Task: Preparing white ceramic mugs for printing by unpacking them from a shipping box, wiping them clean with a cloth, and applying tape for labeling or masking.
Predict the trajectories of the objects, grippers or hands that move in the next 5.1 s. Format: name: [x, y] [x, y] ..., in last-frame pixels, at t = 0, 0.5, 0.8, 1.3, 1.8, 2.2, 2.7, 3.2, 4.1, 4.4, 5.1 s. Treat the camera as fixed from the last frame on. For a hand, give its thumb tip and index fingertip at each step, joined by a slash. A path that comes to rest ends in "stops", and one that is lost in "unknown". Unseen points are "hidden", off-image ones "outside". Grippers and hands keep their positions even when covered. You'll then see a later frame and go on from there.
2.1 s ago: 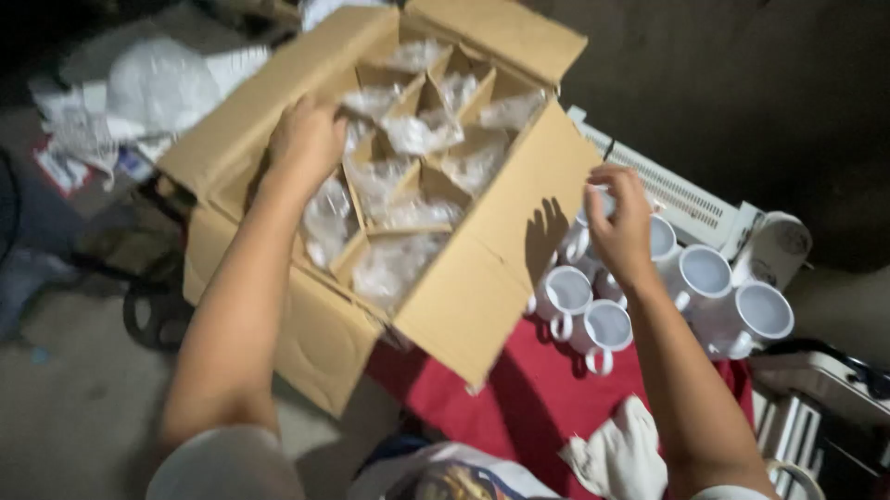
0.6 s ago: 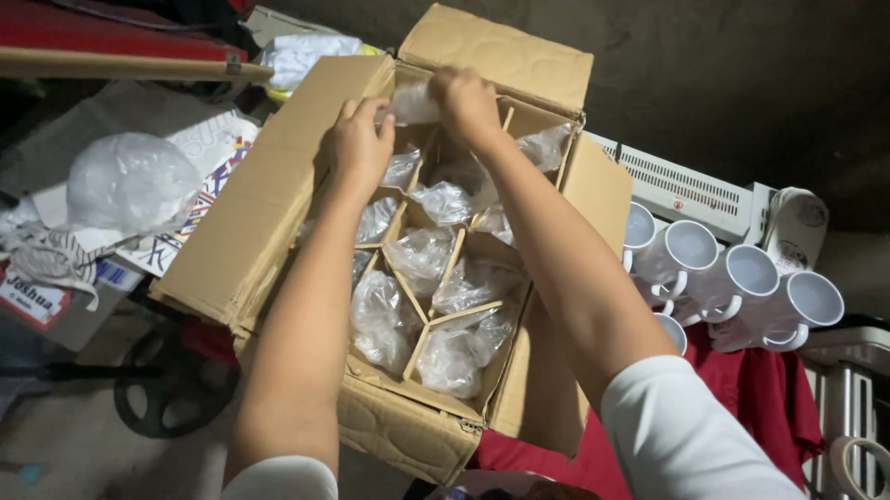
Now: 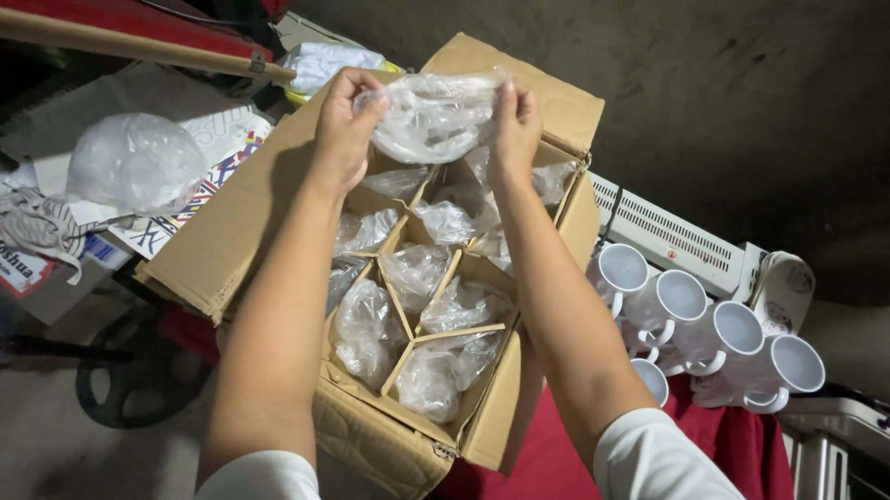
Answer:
clear plastic bag: [431, 117] [420, 107] [420, 98] [430, 94] [376, 81] [382, 92] [386, 101] [407, 109] [420, 106] [414, 116] [422, 119]
clear plastic bag: [480, 164] [480, 164] [480, 164] [480, 164] [480, 164] [473, 154] [480, 154] [461, 146] [439, 178] hidden hidden
clear plastic bag: [553, 181] [553, 181] [553, 181] [553, 181] [553, 181] [553, 181] [553, 181] [553, 181] [553, 181] [553, 181] [526, 192]
left hand: [387, 97]/[374, 88] [372, 123]/[379, 115] [361, 110]/[371, 91] [386, 89]/[397, 63] [352, 81]/[314, 30] [365, 95]/[335, 50] [369, 100]/[341, 53] [385, 112]/[381, 72] [416, 133]/[428, 121] [388, 110]/[385, 76] [390, 105]/[377, 69]
right hand: [508, 85]/[498, 90] [460, 108]/[465, 64] [472, 100]/[474, 63] [419, 116]/[422, 94] [502, 136]/[503, 126] [497, 139]/[492, 136] [547, 105]/[543, 111] [504, 133]/[495, 133] [443, 153]/[439, 140] [455, 137]/[452, 108] [518, 190]/[521, 181]

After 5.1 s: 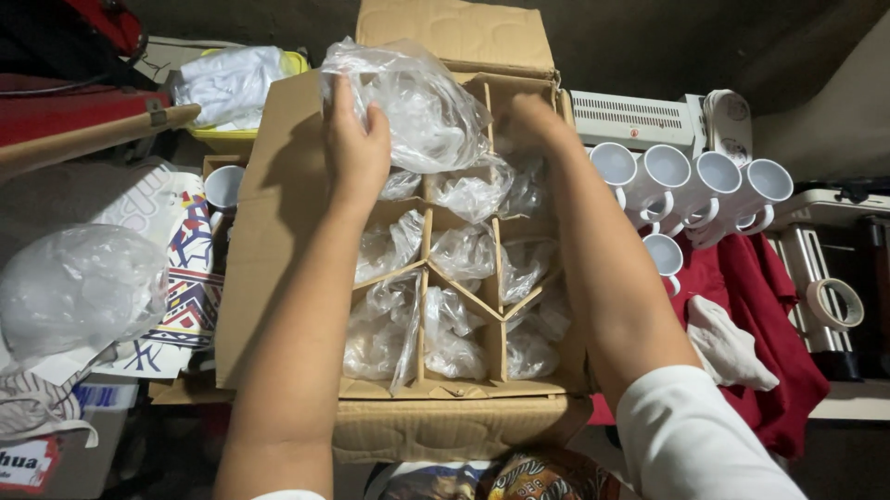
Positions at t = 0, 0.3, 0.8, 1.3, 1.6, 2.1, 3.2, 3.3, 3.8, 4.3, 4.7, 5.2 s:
clear plastic bag: [413, 107] [420, 110] [382, 101] [394, 107] [411, 124] [429, 129] [403, 102] [387, 89] [409, 117] [377, 90] [388, 87] [415, 87]
clear plastic bag: [517, 142] [543, 62] [417, 101] [464, 100] [432, 183] hidden hidden hidden hidden hidden hidden hidden
clear plastic bag: [400, 185] [400, 185] [400, 185] [400, 185] [400, 185] [400, 185] [400, 185] [400, 185] [400, 185] [400, 185] [380, 217] [408, 210]
left hand: [371, 104]/[340, 68] [406, 104]/[368, 73] [434, 128]/[405, 84] [383, 107]/[371, 54] [419, 137]/[436, 88] [427, 153]/[430, 104] [398, 109]/[407, 77] [423, 111]/[447, 82] [411, 96]/[383, 68] [353, 79]/[299, 44] [372, 102]/[321, 65] [386, 111]/[355, 68]
right hand: [505, 142]/[501, 132] [588, 41]/[584, 49] [464, 74]/[435, 71] [492, 84]/[499, 77] [450, 123]/[446, 92] [448, 102]/[460, 82] [424, 154]/[412, 120] [431, 149]/[422, 110] [441, 99]/[448, 121] [446, 93]/[466, 84] [412, 234]/[391, 214] [459, 194]/[418, 179]

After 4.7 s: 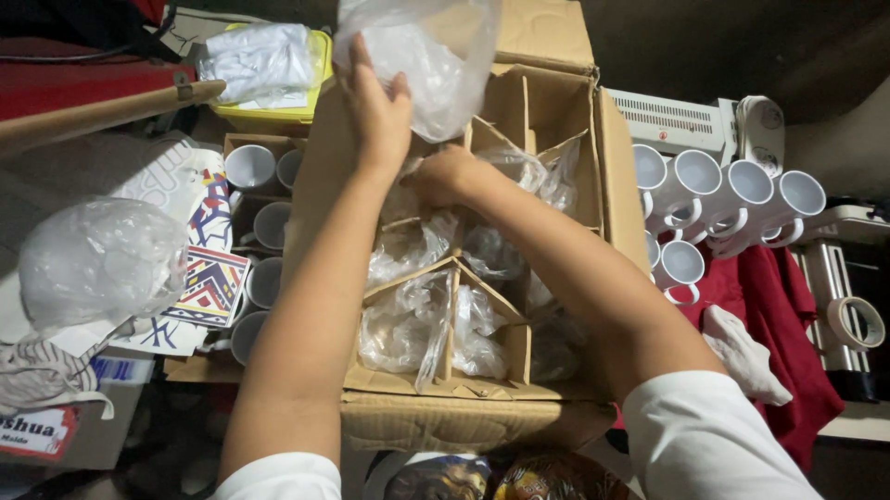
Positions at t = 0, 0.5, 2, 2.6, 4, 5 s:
clear plastic bag: [420, 62] [448, 64] [447, 76] [439, 72] [464, 71] [464, 67]
clear plastic bag: [406, 194] [450, 184] hidden hidden hidden hidden
clear plastic bag: [515, 169] [515, 169] [515, 169] [485, 206] [484, 106] hidden
left hand: [402, 78]/[354, 35] [416, 87]/[389, 39] [416, 89]/[429, 62] [419, 79]/[401, 49] [449, 108]/[473, 66] [402, 82]/[384, 38]
right hand: [432, 216]/[412, 195] [487, 177]/[447, 158] [465, 125]/[454, 76] [477, 199]/[473, 198] [468, 100]/[454, 76] [539, 174]/[525, 161]

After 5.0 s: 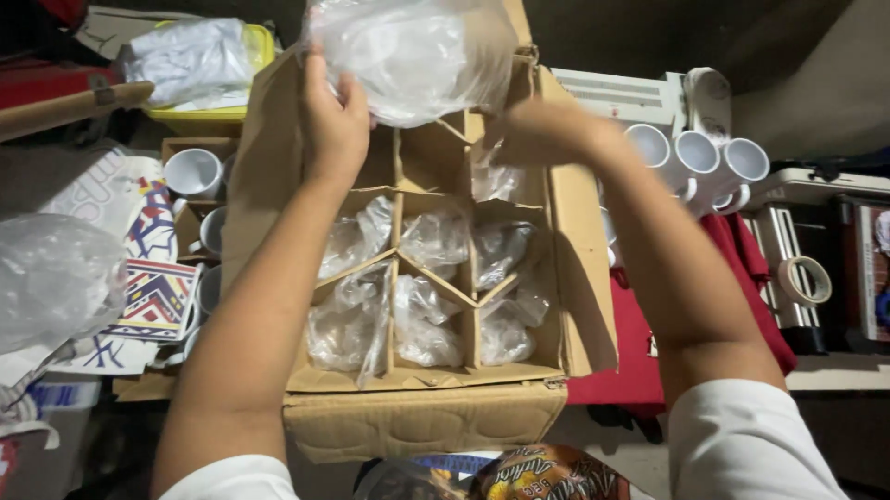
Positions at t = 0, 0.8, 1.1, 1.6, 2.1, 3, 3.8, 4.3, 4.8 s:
clear plastic bag: [413, 58] [432, 69] [451, 64] [444, 47] [441, 56] [404, 65] [400, 73] [455, 68] [414, 61]
clear plastic bag: [498, 172] [546, 95] [441, 94] hidden hidden hidden hidden hidden hidden
clear plastic bag: [357, 236] [357, 236] [357, 236] [357, 236] [357, 236] [358, 266] [374, 157] [468, 77] hidden
left hand: [351, 78]/[327, 33] [381, 82]/[378, 18] [415, 109]/[417, 57] [404, 103]/[403, 35] [387, 93]/[381, 28] [354, 72]/[323, 17] [378, 76]/[327, 17] [421, 100]/[437, 52] [444, 131]/[490, 83]
right hand: [499, 163]/[484, 150] [539, 104]/[518, 82] [432, 74]/[429, 58] [395, 73]/[399, 41] [395, 87]/[386, 48] [391, 247]/[390, 246] [383, 193]/[361, 94] [499, 83]/[485, 42] [476, 56]/[455, 44]

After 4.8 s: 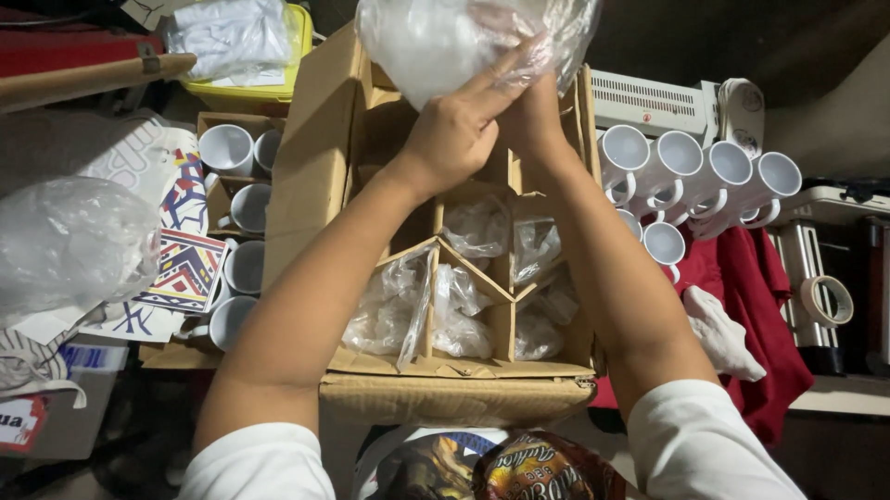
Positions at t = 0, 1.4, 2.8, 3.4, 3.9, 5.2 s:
clear plastic bag: [459, 44] [450, 52] [457, 59] [464, 64] [453, 65] [511, 85]
clear plastic bag: [474, 226] [481, 227] [485, 62] hidden hidden hidden
clear plastic bag: [535, 246] [535, 246] [535, 246] [535, 246] [535, 246] [587, 107]
left hand: [484, 116]/[537, 69] [393, 22]/outside [440, 70]/outside [414, 46]/outside [431, 52]/outside [455, 76]/[493, 3]
right hand: [520, 44]/[499, 31] [483, 228]/[466, 219] [468, 59]/[472, 43] [455, 59]/[455, 53] [461, 65]/[454, 64] [591, 132]/[584, 112]

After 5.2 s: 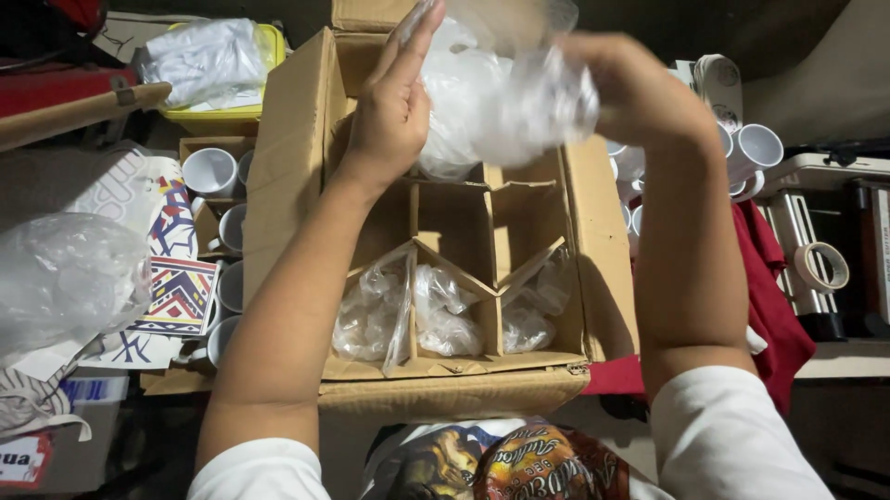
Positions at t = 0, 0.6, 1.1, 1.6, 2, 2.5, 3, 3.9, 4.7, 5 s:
clear plastic bag: [466, 86] [474, 93] [429, 100] [447, 92] [458, 95] [450, 98] [443, 93] [429, 102] [449, 109] [450, 106]
clear plastic bag: [373, 312] [373, 312] [373, 312] [384, 284] [514, 126] [484, 108] hidden hidden hidden hidden
clear plastic bag: [446, 312] [446, 312] [446, 312] [446, 312] [446, 312] [446, 312] [446, 312] [446, 312] [438, 332] [447, 321]
left hand: [411, 81]/[437, 6] [393, 69]/outside [393, 55]/[387, 59] [393, 47]/[386, 55] [416, 55]/[426, 53] [466, 97]/[456, 69] [409, 67]/[412, 27] [432, 108]/[475, 54] [402, 81]/[430, 48] [408, 66]/[423, 53]
right hand: [551, 126]/[543, 108] [422, 71]/[405, 35] [426, 143]/[421, 124] [423, 213]/[407, 199] [569, 23]/[576, 26] [531, 29]/[528, 38] [485, 95]/[466, 71] [466, 107]/[464, 97] [445, 314]/[420, 303] [449, 301]/[426, 291]

